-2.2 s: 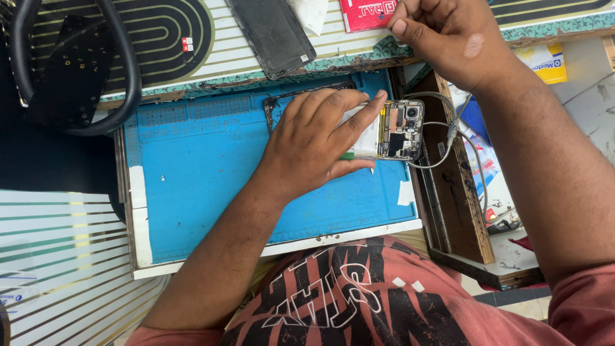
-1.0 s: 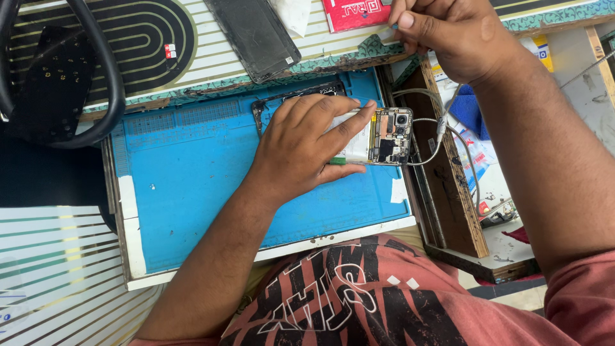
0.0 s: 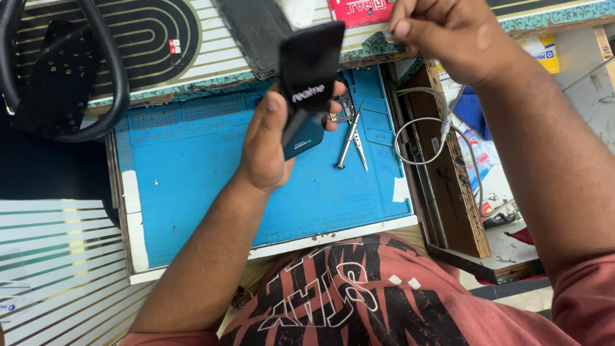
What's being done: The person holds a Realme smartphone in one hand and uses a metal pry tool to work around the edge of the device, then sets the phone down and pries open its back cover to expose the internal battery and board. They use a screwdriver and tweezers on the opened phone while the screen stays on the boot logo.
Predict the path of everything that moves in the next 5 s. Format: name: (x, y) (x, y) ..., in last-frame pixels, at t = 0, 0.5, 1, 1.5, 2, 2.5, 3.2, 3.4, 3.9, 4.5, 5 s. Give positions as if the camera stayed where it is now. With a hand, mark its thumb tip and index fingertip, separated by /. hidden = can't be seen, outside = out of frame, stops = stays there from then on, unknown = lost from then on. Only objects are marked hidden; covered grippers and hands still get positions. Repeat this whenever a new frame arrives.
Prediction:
Realme smartphone: (307, 91) (281, 77) (279, 72) (283, 70) (295, 73) (294, 82) (289, 97) (289, 96) (288, 93) (294, 95) (296, 95)
silver precision screwdriver: (348, 140) (348, 140) (348, 140) (346, 143) (386, 117) (367, 194) (359, 163) (366, 148) (382, 165) (420, 142) (408, 161)
left hand: (270, 94)/(323, 72) (235, 74)/(304, 70) (232, 68)/(300, 58) (236, 62)/(304, 53) (248, 61)/(316, 50) (247, 69)/(314, 60) (242, 83)/(304, 76) (242, 83)/(303, 77) (241, 79)/(307, 69) (247, 80)/(312, 72) (246, 79)/(313, 70)
right hand: (374, 19)/(374, 28) (332, 111)/(331, 95) (347, 103)/(342, 93) (358, 147)/(347, 141) (408, 132)/(398, 114) (371, 211)/(373, 192) (369, 173)/(357, 162) (374, 154)/(364, 158) (380, 154)/(399, 164) (394, 143)/(384, 156) (381, 172)/(381, 169)

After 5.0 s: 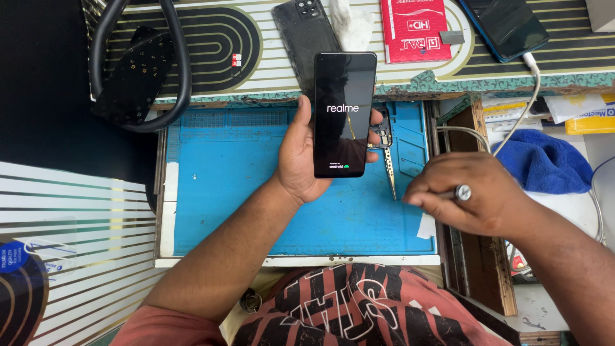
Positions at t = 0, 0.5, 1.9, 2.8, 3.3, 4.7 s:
Realme smartphone: (343, 115) (343, 115) (344, 121) (348, 136) (348, 137) (351, 119)
silver precision screwdriver: (447, 195) (423, 210) (417, 211) stops
left hand: (299, 95)/(363, 94) (301, 95)/(364, 96) (302, 108)/(368, 84) (296, 123)/(359, 103) (296, 123)/(358, 103) (307, 101)/(377, 95)
right hand: (416, 201)/(416, 199) (403, 222)/(400, 215) (401, 227)/(395, 215) stops

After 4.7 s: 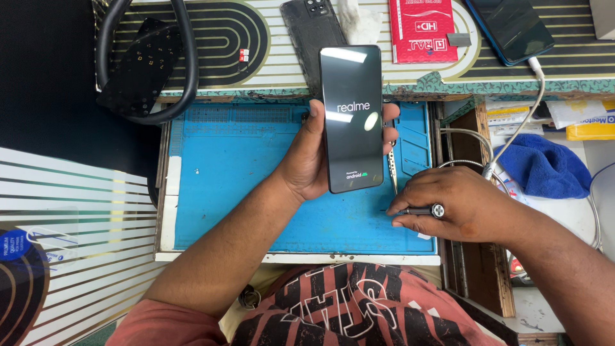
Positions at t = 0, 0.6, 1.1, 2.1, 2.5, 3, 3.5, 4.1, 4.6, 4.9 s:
silver precision screwdriver: (417, 210) (413, 209) (413, 209) (415, 209) (415, 209) (415, 208) (414, 208) (409, 209) (400, 204) (390, 218)
left hand: (310, 99)/(379, 96) (308, 91)/(374, 92) (311, 91)/(375, 90) (325, 99)/(382, 99) (329, 101)/(384, 99) (323, 93)/(380, 97) (316, 91)/(381, 92) (314, 91)/(379, 90) stops
right hand: (402, 227)/(393, 213) (401, 224)/(392, 211) (402, 225)/(390, 210) (403, 225)/(389, 210) (403, 224)/(388, 209) (404, 224)/(387, 208) (404, 224)/(386, 209) (402, 233)/(397, 214) (397, 232)/(425, 216) (392, 239)/(420, 223)

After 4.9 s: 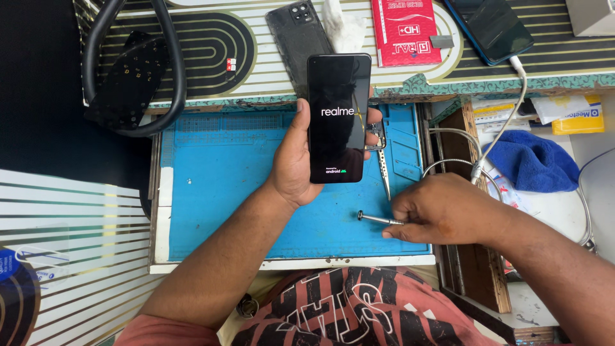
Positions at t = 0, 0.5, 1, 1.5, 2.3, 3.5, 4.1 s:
Realme smartphone: (337, 118) (336, 118) (336, 117) (334, 117) (334, 115) (333, 111) (337, 106)
silver precision screwdriver: (383, 220) (380, 218) (378, 216) (383, 205) (382, 209) (388, 246) (388, 246)
right hand: (385, 240)/(413, 224) (385, 240)/(393, 220) (385, 244)/(387, 215) (388, 234)/(385, 202) (388, 237)/(389, 212) (384, 215)/(380, 204) (374, 201)/(369, 193)

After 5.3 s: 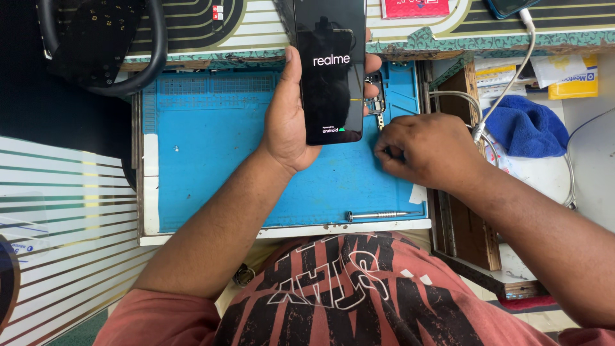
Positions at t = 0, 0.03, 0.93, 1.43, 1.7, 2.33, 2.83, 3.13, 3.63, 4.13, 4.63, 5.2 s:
Realme smartphone: (332, 67) (332, 67) (331, 66) (331, 66) (331, 67) (328, 66) (320, 62) (323, 63) (328, 65) stops
perforated metal tweezers: (381, 123) (381, 123) (381, 123) (381, 123) (382, 132) (399, 152) (398, 156) (392, 144) (402, 105) (389, 127) (390, 140) (435, 95)
black phone inner frame: (374, 100) (374, 100) (374, 100) (374, 100) (374, 100) (374, 100) (374, 100) (374, 100) (374, 100) (370, 103) (369, 118) (366, 124)
right hand: (384, 160)/(386, 154) (385, 161)/(387, 156) (408, 113)/(417, 109) (397, 125)/(409, 119) (379, 149)/(400, 146) (411, 177)/(436, 177) (404, 177)/(380, 140) (406, 163)/(382, 135) (402, 128)/(390, 119) (387, 141)/(384, 125) (386, 152)/(379, 138) (418, 105)/(415, 107)

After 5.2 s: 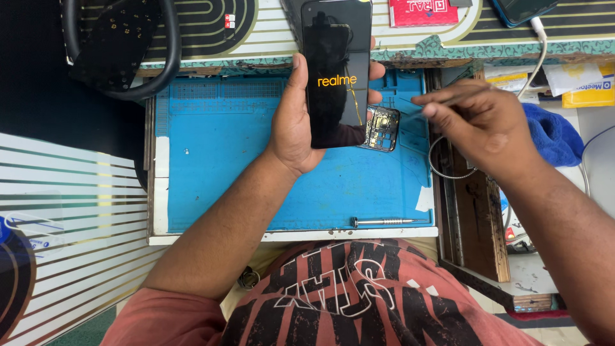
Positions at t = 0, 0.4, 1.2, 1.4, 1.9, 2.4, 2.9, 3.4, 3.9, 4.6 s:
perforated metal tweezers: (444, 103) (427, 121) (429, 123) (433, 116) (435, 111) (442, 107) (433, 122) (432, 125) (429, 117) (431, 117)
right hand: (428, 112)/(425, 114) (411, 134)/(407, 119) (412, 133)/(408, 121) (416, 126)/(414, 117) (417, 120)/(414, 107) (422, 115)/(420, 107) (419, 132)/(417, 123) (417, 134)/(414, 124) (415, 123)/(416, 127) (416, 125)/(414, 122)

